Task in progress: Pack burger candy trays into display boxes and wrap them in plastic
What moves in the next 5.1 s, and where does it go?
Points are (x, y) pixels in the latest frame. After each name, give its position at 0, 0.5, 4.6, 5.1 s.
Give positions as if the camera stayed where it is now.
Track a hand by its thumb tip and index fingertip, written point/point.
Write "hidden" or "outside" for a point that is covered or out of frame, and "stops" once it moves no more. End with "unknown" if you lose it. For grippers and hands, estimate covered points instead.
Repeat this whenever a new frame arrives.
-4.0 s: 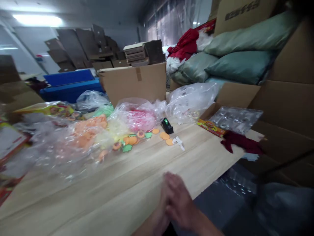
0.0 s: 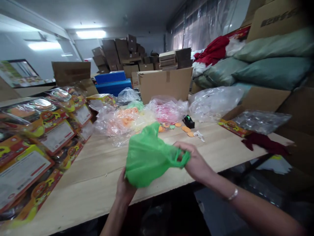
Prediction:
clear plastic compartment tray: (260, 121) hidden (211, 147) (211, 146)
green plastic bag: (150, 156) (140, 181) (140, 156) (140, 156)
left hand: (130, 169)/(135, 165) (114, 187)/(117, 187) unknown
right hand: (175, 154)/(175, 158) (144, 135)/(147, 129) (196, 149)/(198, 151) (197, 148)/(198, 150)

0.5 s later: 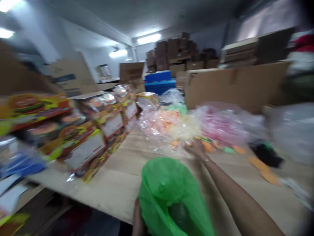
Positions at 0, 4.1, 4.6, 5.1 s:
green plastic bag: (172, 200) (180, 174) stops
right hand: (186, 145)/(190, 139) (285, 209)/(290, 215) (293, 211)/(293, 215) (302, 217)/(303, 220)

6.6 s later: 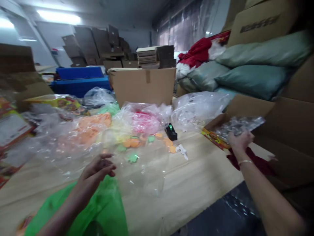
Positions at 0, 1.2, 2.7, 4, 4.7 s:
clear plastic wrapper: (141, 167) (40, 176) hidden hidden hidden
packaged burger candy: (27, 222) (27, 222) (38, 232) outside outside
left hand: (113, 165)/(112, 163) outside outside outside outside
right hand: (229, 128)/(233, 125) (87, 158)/(96, 146) outside/(33, 224) outside outside

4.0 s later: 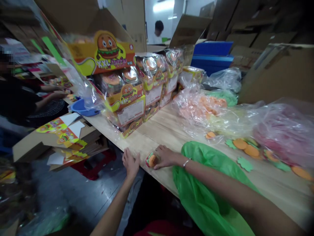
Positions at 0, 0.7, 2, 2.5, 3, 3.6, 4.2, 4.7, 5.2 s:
packaged burger candy: (153, 159) (156, 156) outside (52, 1) (57, 0) outside outside hidden hidden
left hand: (137, 154)/(128, 148) (154, 163)/(146, 152) (60, 8)/outside (73, 19)/outside (76, 21)/outside (78, 26)/outside (89, 40)/outside unknown
right hand: (155, 165)/(156, 150) (182, 135)/(176, 131) (119, 12)/(118, 19) (120, 31)/(122, 32) (123, 32)/(119, 31) (112, 35)/(107, 24) (120, 45)/(115, 40) (221, 129)/(214, 128) (255, 178)/(263, 190)

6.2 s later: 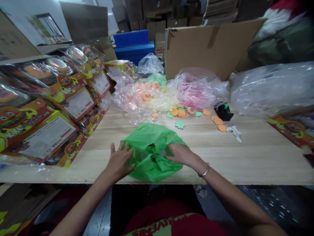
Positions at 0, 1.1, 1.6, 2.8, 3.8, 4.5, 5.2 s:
green plastic bag: (153, 153) (157, 153) (154, 147) (154, 147) (154, 147) (154, 147) (160, 154)
small clear clamshell case: hidden (193, 137) (194, 136) (205, 154) stops
small clear clamshell case: hidden hidden hidden (217, 150) (226, 154) stops
orange candy bun piece: hidden hidden hidden hidden (177, 107) (212, 161) (210, 162)
orange candy bun piece: hidden hidden hidden hidden (224, 131) (227, 158) (233, 162)
left hand: (135, 163)/(135, 157) (156, 141)/(157, 136) (211, 138)/(194, 129) (221, 152)/(210, 134) (179, 106)/(180, 108) (211, 163)/(210, 165) (165, 183)/(165, 176)

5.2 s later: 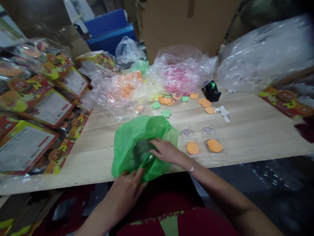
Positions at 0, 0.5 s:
green plastic bag: (143, 148) (141, 155)
left hand: (142, 179)/(144, 170) (145, 188)/(144, 191)
right hand: (150, 152)/(148, 145) (138, 149)/(137, 134)

